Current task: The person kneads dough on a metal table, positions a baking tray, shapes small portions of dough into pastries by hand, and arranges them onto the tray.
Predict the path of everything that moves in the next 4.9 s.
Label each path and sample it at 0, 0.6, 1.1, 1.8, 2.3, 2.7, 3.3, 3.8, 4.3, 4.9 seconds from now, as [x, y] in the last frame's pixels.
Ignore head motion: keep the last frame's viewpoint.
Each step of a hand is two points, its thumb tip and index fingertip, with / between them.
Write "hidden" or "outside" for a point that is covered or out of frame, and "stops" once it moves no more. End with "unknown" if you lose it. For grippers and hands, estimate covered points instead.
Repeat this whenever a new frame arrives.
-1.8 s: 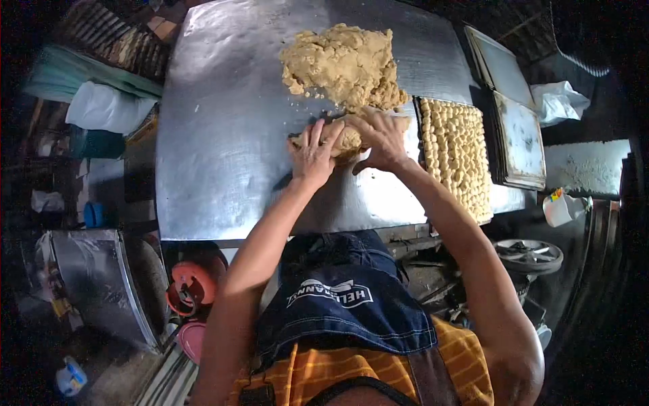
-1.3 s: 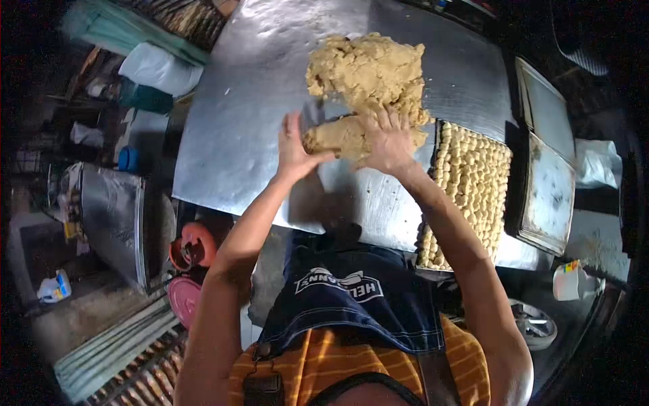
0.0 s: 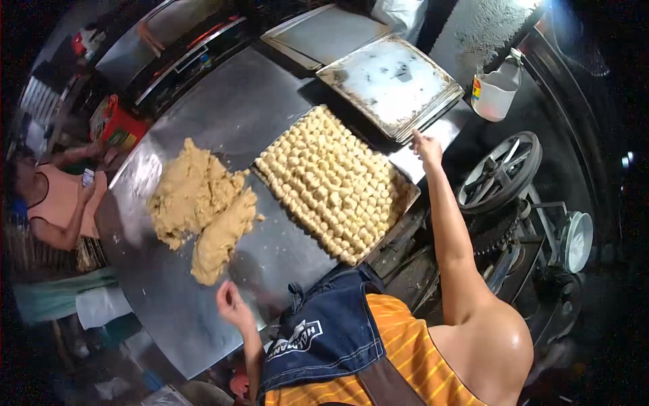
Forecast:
elongated log of tan dough: [223, 235] [223, 235] [223, 235] [223, 235] [223, 235] [223, 235] [223, 235] [219, 242] [250, 251] [228, 224]
stained metal baking tray: [388, 84] [394, 84] [392, 89] [394, 84] [362, 120] [195, 235] [179, 336] [171, 331] stops
left hand: [233, 287]/[227, 282] [378, 121]/[375, 130] [392, 116]/[392, 123] [379, 118]/[381, 122] [366, 172]/[356, 176] [203, 344]/[201, 333] [211, 383]/[216, 377] [196, 322]/[171, 316] [252, 270]/[220, 253] [229, 252]/[202, 233]
right hand: [414, 131]/[412, 143] [414, 143]/[408, 154] [431, 114]/[421, 124] [427, 121]/[425, 132] [419, 148]/[411, 147] [271, 229]/[262, 229] [182, 323]/[183, 320] [217, 266]/[191, 242] [259, 275]/[234, 252] [237, 240]/[226, 209]

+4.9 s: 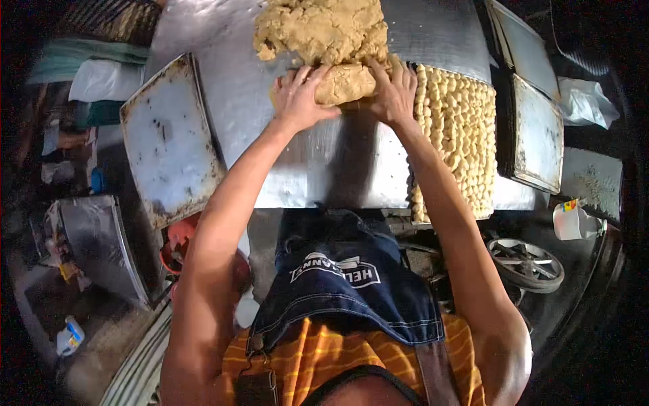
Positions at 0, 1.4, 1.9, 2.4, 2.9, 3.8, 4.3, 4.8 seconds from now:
tray full of small dough pieces: [455, 140] [451, 147] [468, 140] stops
small pale dough piece: hidden hidden hidden hidden hidden [394, 153] [385, 152] [375, 151]
pinch of tan dough: hidden hidden hidden hidden hidden hidden [279, 107] [258, 105]
left hand: [333, 110]/[328, 70] [394, 165]/[396, 160] [436, 138]/[434, 133] [331, 124]/[340, 120] [280, 102]/[281, 90] [274, 112]/[275, 101] [280, 110]/[281, 105] [257, 106]/[254, 101]
right hand: [353, 108]/[370, 74] [478, 226]/[478, 233] [473, 212]/[463, 221] [396, 152]/[396, 159] [393, 166]/[397, 166] [388, 154]/[391, 149] [372, 116]/[402, 104] [378, 147]/[388, 131]

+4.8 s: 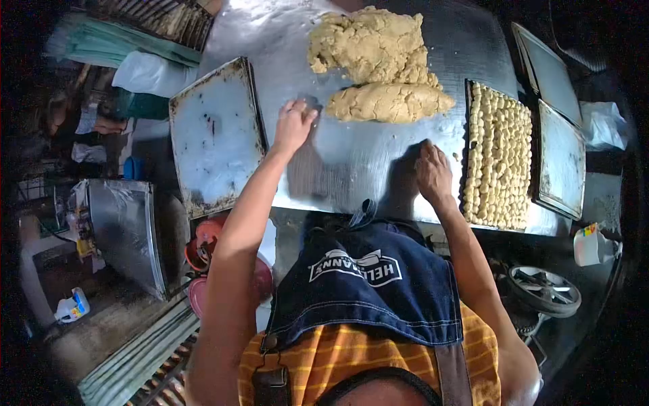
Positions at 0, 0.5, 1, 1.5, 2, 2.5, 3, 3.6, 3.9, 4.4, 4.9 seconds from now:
small pale dough piece: [414, 164] [405, 162] [377, 165] [363, 154] [380, 162] [361, 165] hidden hidden hidden [404, 169] [396, 171]
pinch of tan dough: [310, 112] [353, 153] hidden hidden hidden hidden hidden hidden hidden hidden hidden
left hand: [310, 112]/[306, 108] [347, 152]/[354, 144] [371, 167]/[369, 156] [358, 160]/[359, 152] [383, 175]/[386, 167] [363, 168]/[361, 165] [391, 185]/[392, 184] [398, 172]/[407, 164] [319, 158]/[321, 148] [326, 172]/[328, 161] [326, 200]/[326, 191]
right hand: [416, 162]/[426, 149] [406, 153]/[403, 152] [383, 167]/[374, 164] [367, 155]/[362, 150] [387, 167]/[383, 159] [370, 158]/[372, 164] [388, 201]/[392, 199] [410, 141]/[419, 141] [390, 136]/[420, 127] [405, 163]/[411, 150] [404, 185]/[405, 170]

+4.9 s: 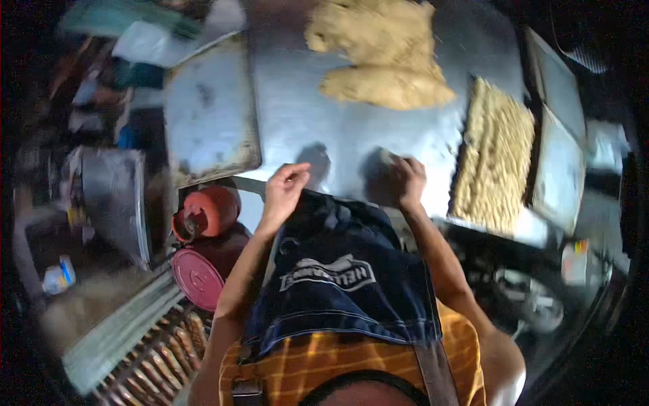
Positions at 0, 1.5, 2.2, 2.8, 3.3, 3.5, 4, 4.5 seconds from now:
small pale dough piece: [386, 156] [174, 72] stops
small pale dough piece: hidden hidden [488, 147] [410, 154] [411, 152] [411, 151] [412, 149] [353, 133]
pinch of tan dough: hidden hidden hidden hidden hidden hidden [328, 97] [320, 117]
left hand: [309, 179]/[310, 169] [169, 135]/[162, 133] [357, 152]/[352, 126] [326, 103]/[317, 94] [327, 98]/[325, 95] [334, 97]/[333, 92] [320, 108]/[324, 97] [322, 118]/[327, 112]
right hand: [393, 172]/[395, 157] [171, 101]/[170, 94] [481, 143]/[483, 139] [407, 154]/[415, 153] [398, 116]/[428, 112] [398, 122]/[424, 110] [411, 150]/[412, 147] [362, 127]/[357, 129]

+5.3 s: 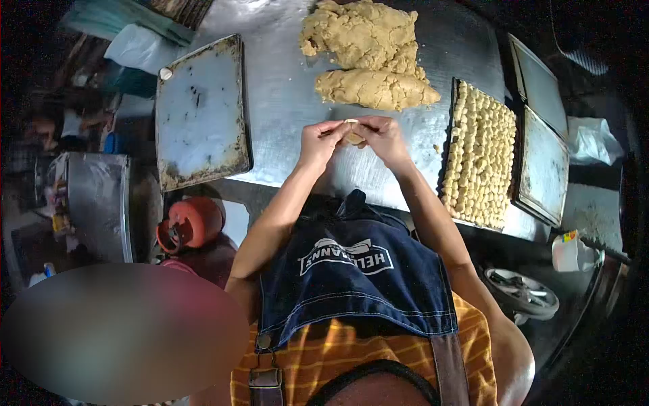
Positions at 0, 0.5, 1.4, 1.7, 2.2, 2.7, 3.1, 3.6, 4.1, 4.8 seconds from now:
small pale dough piece: [352, 133] [335, 133] [342, 143] [342, 155] [356, 153] [368, 151] [377, 150] [373, 151] [198, 90] [186, 75]
left hand: [348, 136]/[350, 131] [327, 133]/[333, 125] [339, 149]/[346, 142] [346, 154]/[353, 148] [381, 155]/[385, 149] [312, 139]/[317, 130] [305, 136]/[307, 129] [307, 159]/[306, 151] [166, 97]/[162, 87] [166, 85]/[162, 72]
right hand: [357, 134]/[350, 127] [340, 136]/[334, 131] [348, 133]/[351, 133] [351, 153]/[355, 151] [396, 168]/[402, 166] [374, 118]/[403, 115] [380, 137]/[386, 118] [376, 163]/[376, 152] [201, 92]/[202, 85] [178, 75]/[176, 68]

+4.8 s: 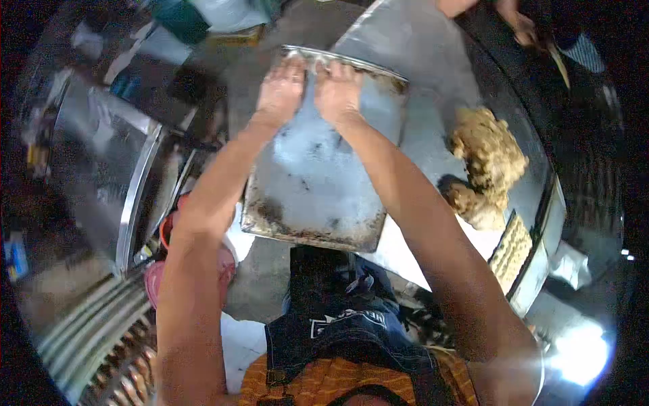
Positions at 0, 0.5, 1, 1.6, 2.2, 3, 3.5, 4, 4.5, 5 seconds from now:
small pale dough piece: [346, 95] [328, 68] stops
small pale dough piece: hidden hidden [506, 265] [472, 261] [471, 263] [469, 265] [473, 270] [474, 285] [475, 299] [483, 270]
pinch of tan dough: hidden hidden hidden hidden hidden [451, 198] [451, 243] [471, 243] [490, 264] [476, 256]
left hand: [296, 80]/[303, 59] [444, 248]/[454, 229] [443, 249]/[450, 229] [461, 210]/[456, 197] [449, 207]/[446, 201] [448, 208]/[447, 200] [448, 249]/[453, 239] [470, 248]/[473, 243] [489, 266]/[488, 263] [476, 260]/[473, 257]
right hand: [323, 79]/[322, 66] [454, 258]/[458, 250] [507, 264]/[508, 261] [477, 259]/[480, 257] [471, 255]/[483, 244] [476, 268]/[471, 261] [479, 269]/[474, 265] unknown

